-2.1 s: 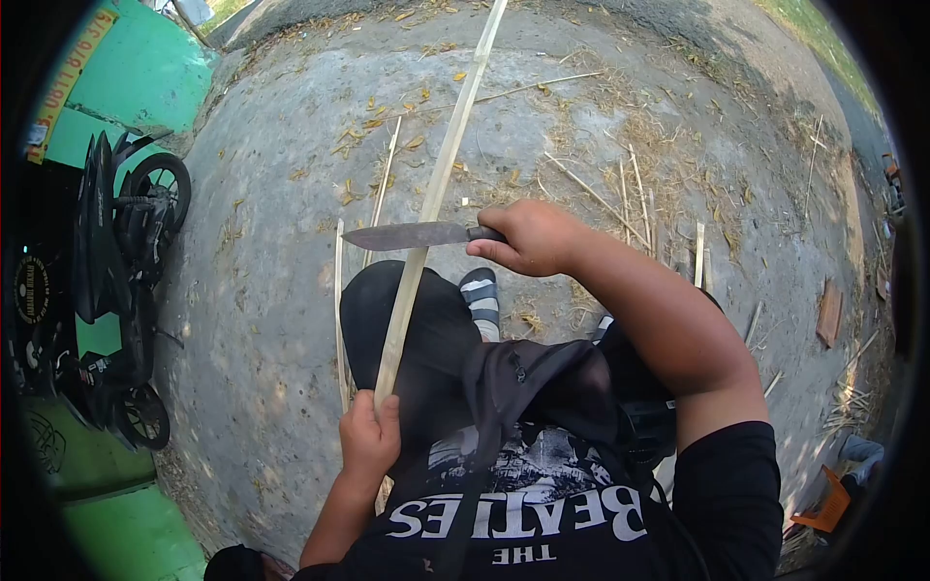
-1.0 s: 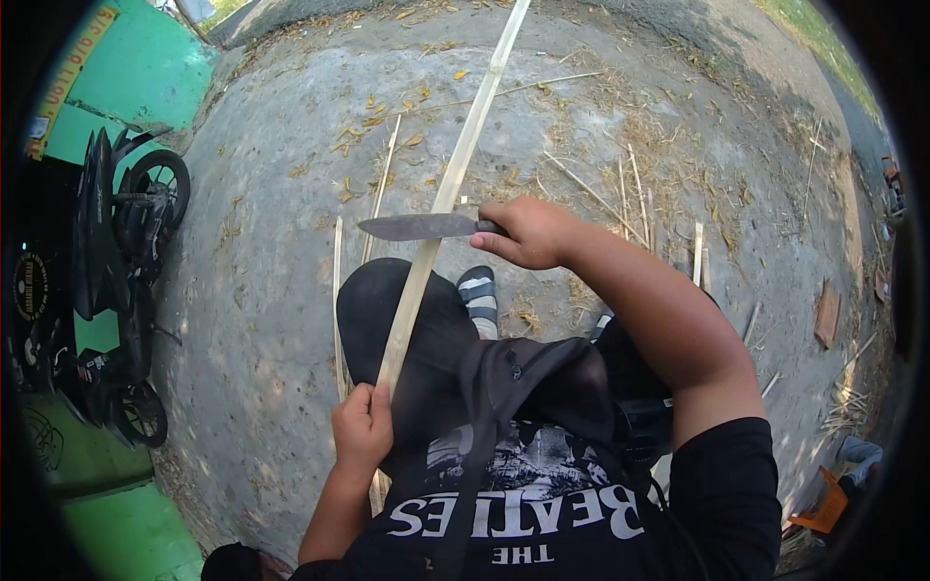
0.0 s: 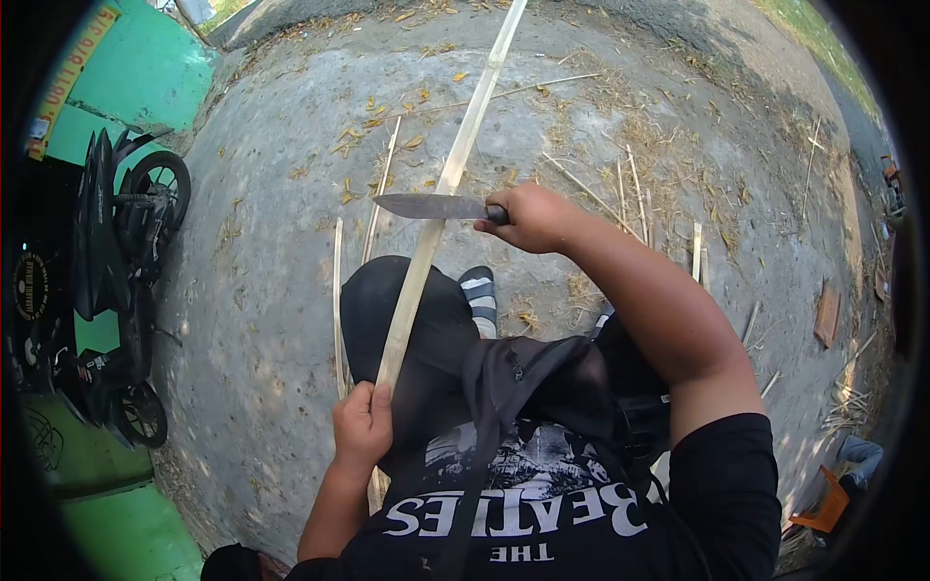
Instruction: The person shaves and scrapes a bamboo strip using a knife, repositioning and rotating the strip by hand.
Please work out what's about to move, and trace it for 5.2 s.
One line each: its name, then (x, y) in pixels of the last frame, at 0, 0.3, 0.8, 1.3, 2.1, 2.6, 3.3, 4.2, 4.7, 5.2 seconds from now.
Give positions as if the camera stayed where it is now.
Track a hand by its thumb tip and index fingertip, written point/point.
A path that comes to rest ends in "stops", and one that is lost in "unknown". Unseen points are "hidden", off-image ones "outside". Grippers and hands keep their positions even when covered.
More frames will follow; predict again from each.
knife with dark handle: (453, 208) (468, 181) (448, 216) (457, 205) (458, 195) (456, 195) (465, 201) (445, 215) (442, 212) (437, 229)
right hand: (476, 228)/(496, 225) (488, 206)/(512, 208) (479, 230)/(502, 227) (486, 220)/(509, 218) (483, 217)/(505, 215) (480, 218)/(503, 216) (490, 212)/(510, 205) (483, 221)/(497, 207) (470, 229)/(487, 224) (470, 240)/(488, 230)

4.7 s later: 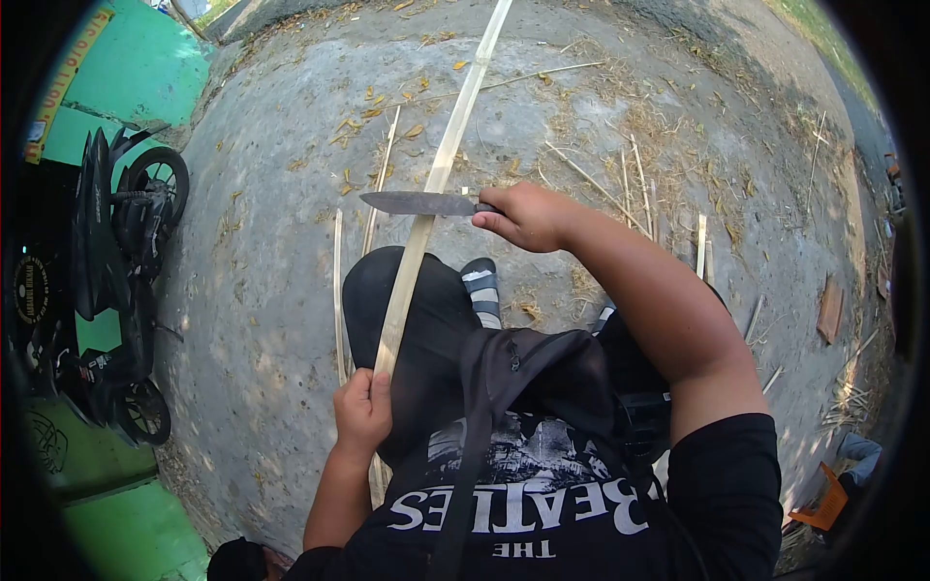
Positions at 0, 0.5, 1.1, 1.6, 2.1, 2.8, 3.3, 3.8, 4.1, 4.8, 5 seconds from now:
long pale bamboo strip: (436, 183) (433, 183) (427, 177) (433, 188) (436, 196) (427, 196) (423, 202) (432, 185) (438, 173) (439, 179) (442, 185)
knife with dark handle: (443, 205) (438, 222) (439, 201) (425, 231) (454, 180) (445, 178) (441, 184) (436, 207) (440, 194) (443, 205) (459, 166)
right hand: (472, 222)/(490, 216) (472, 234)/(491, 223) (470, 225)/(490, 217) (461, 242)/(487, 230) (480, 195)/(499, 193) (475, 200)/(495, 199) (471, 210)/(494, 201) (477, 219)/(498, 208) (478, 214)/(499, 209) (480, 213)/(498, 207) (488, 192)/(506, 191)

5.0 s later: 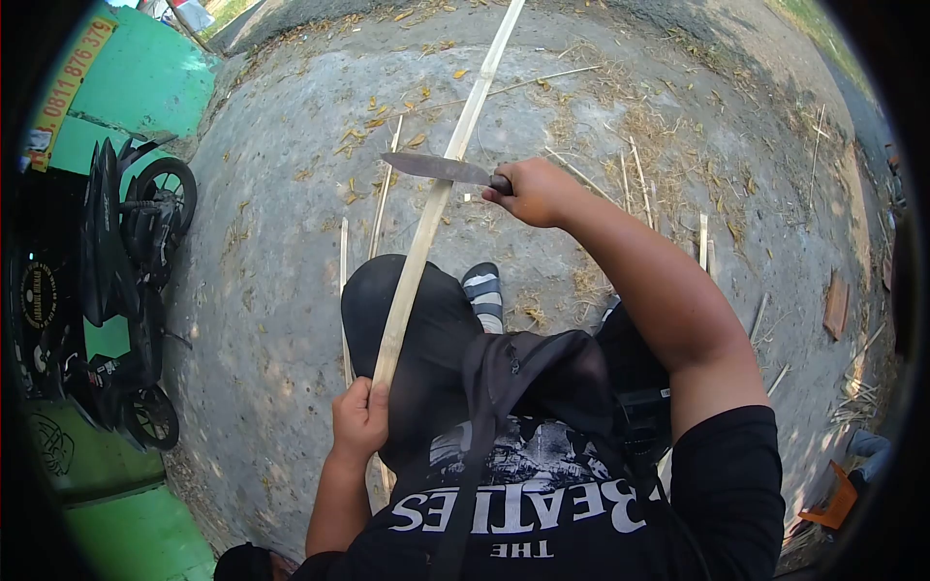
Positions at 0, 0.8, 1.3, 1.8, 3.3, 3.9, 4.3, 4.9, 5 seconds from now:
long pale bamboo strip: (440, 190) (441, 187) (466, 185) (474, 188) (444, 217) (446, 227) stops
knife with dark handle: (456, 171) (481, 126) (537, 95) (542, 92) (452, 184) (452, 205) (449, 206) (456, 187) (455, 202)
left hand: (384, 382)/(376, 403) (381, 384)/(374, 404) (387, 392)/(376, 407) (402, 407)/(378, 414) (456, 309)/(447, 303) (473, 272)/(456, 266) (475, 278)/(457, 269) (482, 283)/(461, 269) (482, 283)/(461, 268)
right hand: (484, 196)/(503, 195) (500, 163)/(521, 172) (512, 133)/(510, 142) (504, 139)/(513, 142) (501, 195)/(513, 182) (507, 218)/(515, 214) (506, 222)/(507, 219) (515, 206)/(516, 205) (509, 216)/(514, 215)

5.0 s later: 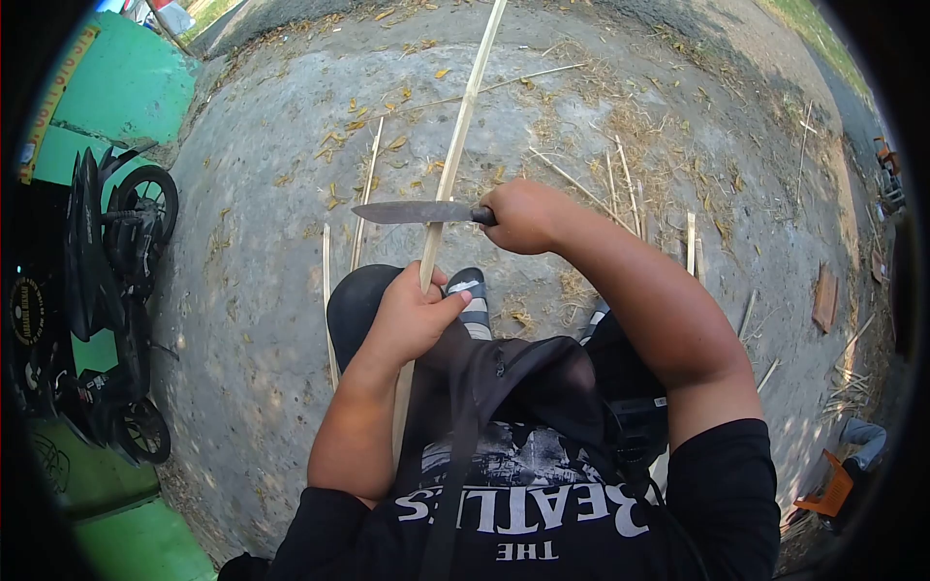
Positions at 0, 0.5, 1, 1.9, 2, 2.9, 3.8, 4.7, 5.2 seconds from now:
knife with dark handle: (437, 212) (438, 217) (421, 228) (431, 202) (427, 205) (426, 212) (420, 215) (460, 142) (448, 144)
left hand: (468, 297)/(446, 282) (465, 293)/(442, 281) (460, 287)/(439, 275) (466, 293)/(442, 276) (463, 295)/(439, 278) (460, 301)/(437, 280) (462, 299)/(439, 279) (467, 309)/(444, 288) (455, 316)/(431, 298)
right hand: (494, 226)/(500, 224) (487, 236)/(492, 217) (468, 244)/(489, 228) (471, 217)/(494, 206) (469, 226)/(493, 213) (469, 220)/(494, 209) (463, 228)/(491, 216) (492, 169)/(519, 173) (487, 177)/(517, 174)

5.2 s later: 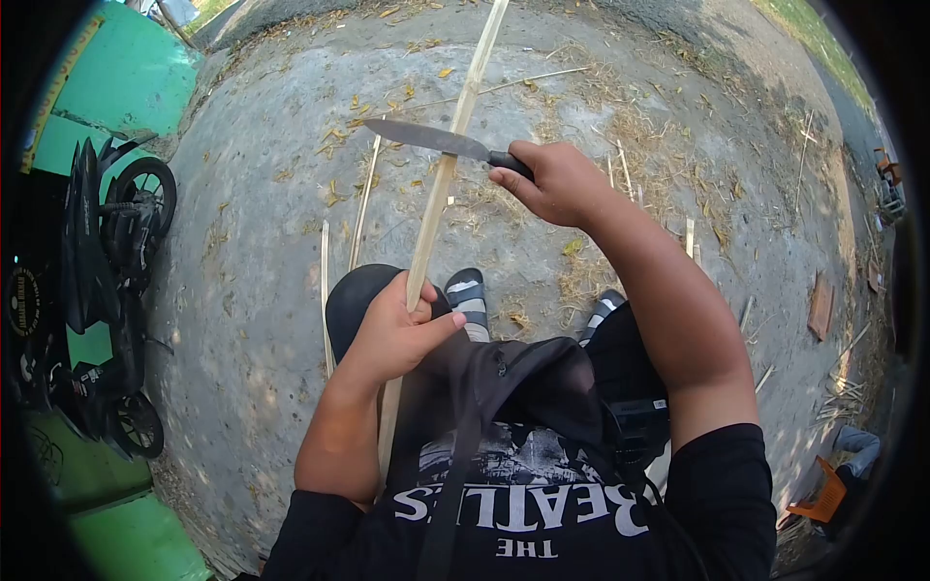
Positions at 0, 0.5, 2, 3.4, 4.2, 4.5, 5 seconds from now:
knife with dark handle: (455, 144) (427, 212) (434, 201) (428, 213) (425, 210) (432, 191) (454, 156)
left hand: (459, 317)/(434, 299) (449, 337)/(418, 330) (449, 336)/(418, 327) (443, 349)/(412, 333) (446, 339)/(414, 328) (443, 339)/(412, 327) (443, 350)/(415, 333)
right hand: (493, 179)/(523, 176) (475, 231)/(499, 214) (479, 222)/(504, 204) (476, 236)/(506, 217) (475, 221)/(497, 209) (479, 212)/(503, 201) (494, 198)/(519, 191)

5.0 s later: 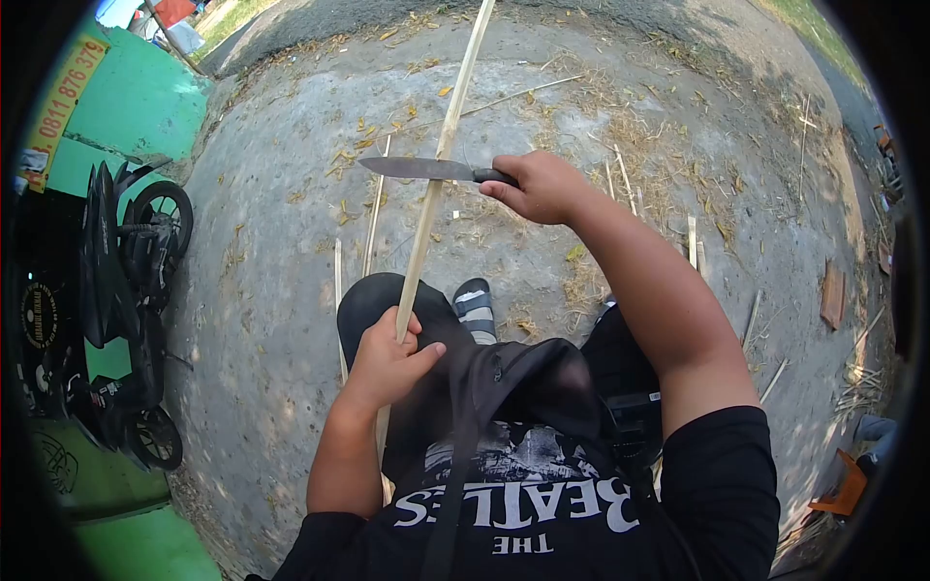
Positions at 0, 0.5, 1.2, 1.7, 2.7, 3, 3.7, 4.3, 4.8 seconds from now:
knife with dark handle: (443, 170) (439, 170) (449, 167) (445, 167) (426, 232) (429, 210) (444, 156) (408, 261) (524, 100)
left hand: (441, 349)/(415, 334) (436, 346)/(412, 333) (440, 343)/(416, 329) (441, 341)/(417, 328) (439, 347)/(415, 332) (439, 342)/(416, 330) (429, 360)/(404, 352) (412, 352)/(390, 355) (421, 386)/(399, 385)
right hand: (482, 206)/(507, 198) (474, 195)/(503, 191) (484, 190)/(509, 190) (478, 192)/(501, 192) (469, 239)/(492, 219) (472, 225)/(496, 209) (482, 186)/(509, 184) (455, 244)/(484, 225) (539, 131)/(562, 148)

